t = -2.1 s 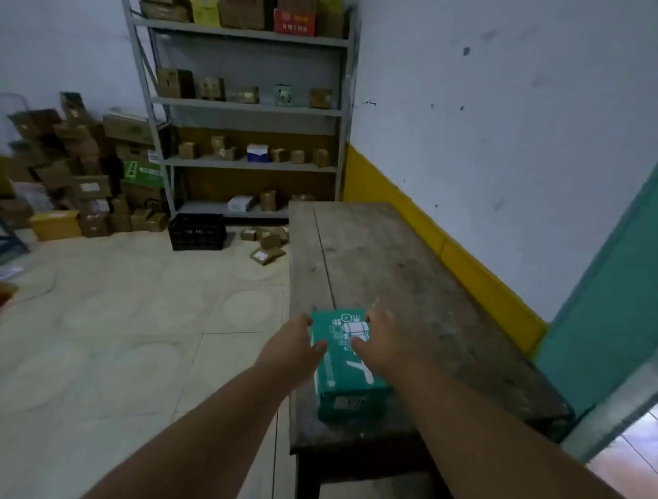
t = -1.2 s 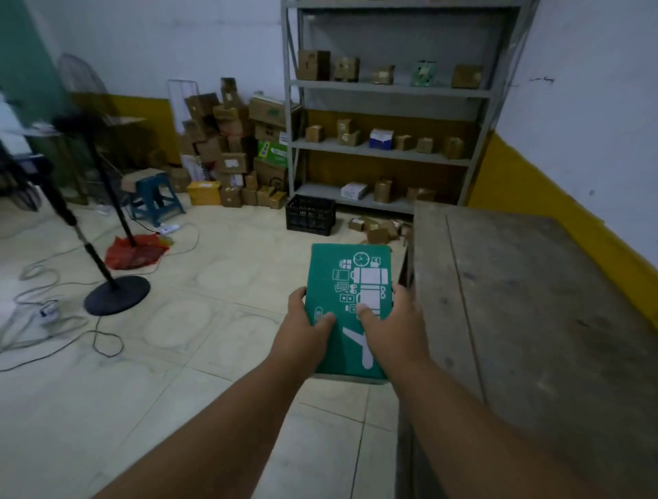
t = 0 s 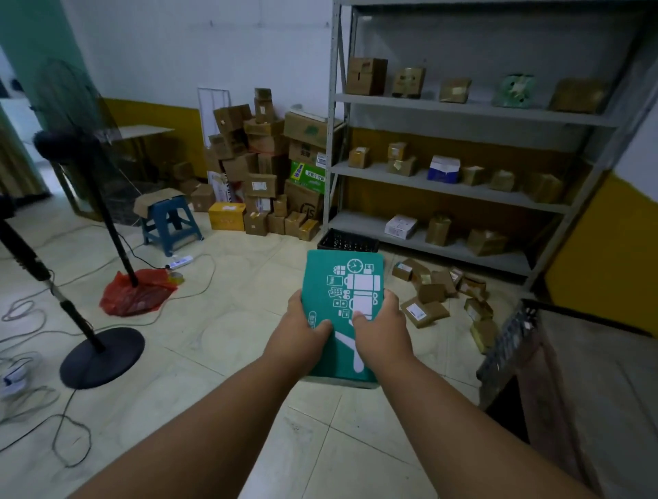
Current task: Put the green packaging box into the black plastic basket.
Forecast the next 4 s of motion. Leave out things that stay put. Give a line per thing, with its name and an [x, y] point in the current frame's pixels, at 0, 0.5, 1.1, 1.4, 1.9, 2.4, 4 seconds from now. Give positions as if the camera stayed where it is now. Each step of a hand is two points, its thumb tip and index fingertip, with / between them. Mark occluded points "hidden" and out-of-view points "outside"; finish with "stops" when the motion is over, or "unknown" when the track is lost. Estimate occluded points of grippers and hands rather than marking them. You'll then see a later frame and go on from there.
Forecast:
green packaging box: [343, 317] [317, 209] [331, 161] [349, 144] [350, 138] [344, 149] [335, 249]
left hand: [329, 317]/[305, 287] [311, 217]/[298, 200] [327, 168]/[320, 157] [344, 150]/[337, 142] [347, 146]/[344, 140] [342, 158]/[342, 151] [332, 254]/[331, 251]
right hand: [358, 308]/[383, 288] [329, 214]/[346, 204] [338, 169]/[348, 164] [354, 151]/[362, 146] [356, 147]/[363, 144] [351, 162]/[356, 160] [338, 255]/[341, 256]

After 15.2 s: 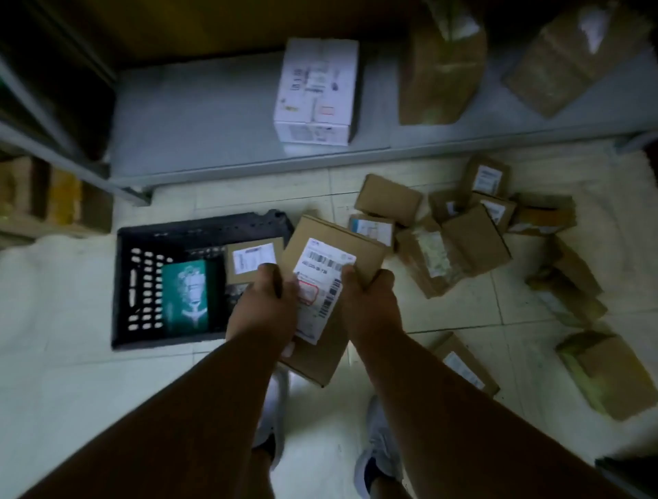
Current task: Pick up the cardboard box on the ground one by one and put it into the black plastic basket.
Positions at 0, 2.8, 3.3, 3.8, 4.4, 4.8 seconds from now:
flat cardboard box with red-stamped label: [323, 298] [260, 300] stops
left hand: [293, 271]/[285, 280] [237, 291]/[231, 280] [238, 306]/[236, 306] [218, 296]/[220, 286] [189, 293]/[186, 281] [182, 307]/[182, 291]
right hand: [346, 264]/[365, 270] [265, 306]/[266, 290] unknown

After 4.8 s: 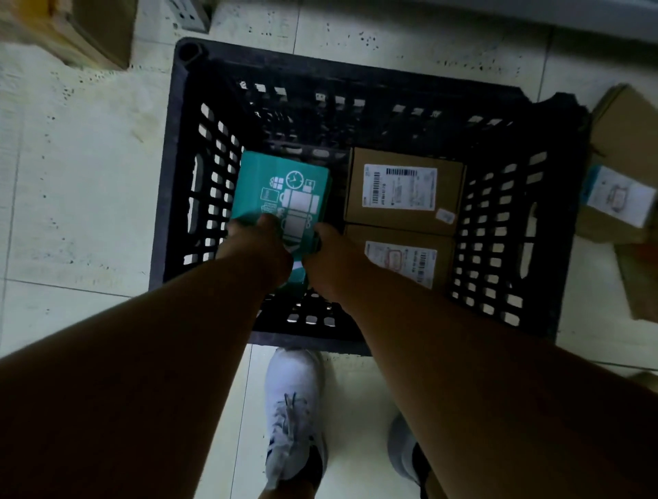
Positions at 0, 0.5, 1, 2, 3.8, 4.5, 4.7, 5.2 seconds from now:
flat cardboard box with barcode label: [626, 129] [626, 129] [626, 129] [626, 129] outside outside outside [462, 135]
left hand: [274, 251]/[269, 219] [274, 251]/[259, 226] [379, 271]/[370, 204] outside outside outside outside [450, 48]/[412, 66]
right hand: [303, 258]/[302, 230] [295, 258]/[304, 235] [405, 271]/[413, 215] outside outside outside outside [639, 96]/[637, 79]

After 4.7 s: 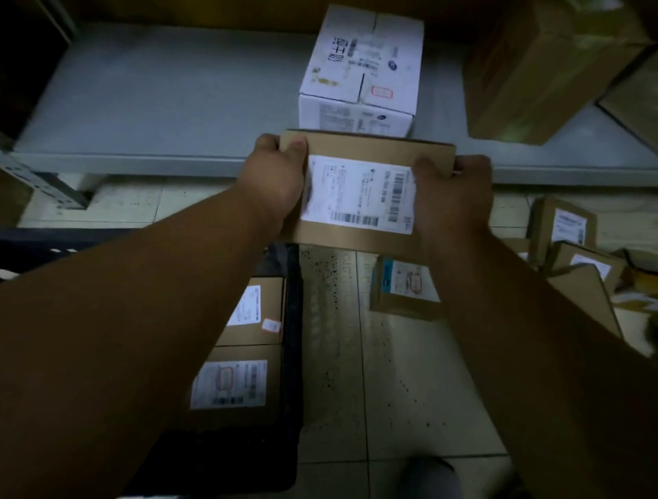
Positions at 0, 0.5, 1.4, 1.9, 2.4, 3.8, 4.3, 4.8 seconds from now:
flat cardboard box with barcode label: [365, 193] [208, 264] [236, 307] [238, 308] [237, 312] [232, 308] [217, 314] [217, 314]
left hand: [293, 134]/[296, 146] [129, 218]/[131, 228] [199, 313]/[178, 301] [210, 333]/[186, 288] [193, 315]/[189, 327] [186, 312]/[182, 306] [198, 317]/[198, 295] [293, 312]/[302, 299]
right hand: [421, 156]/[444, 160] [262, 230]/[275, 218] [214, 370]/[221, 341] [230, 359]/[273, 312] [214, 377]/[219, 353] [223, 388]/[240, 322] [210, 347]/[212, 326] [302, 343]/[312, 323]

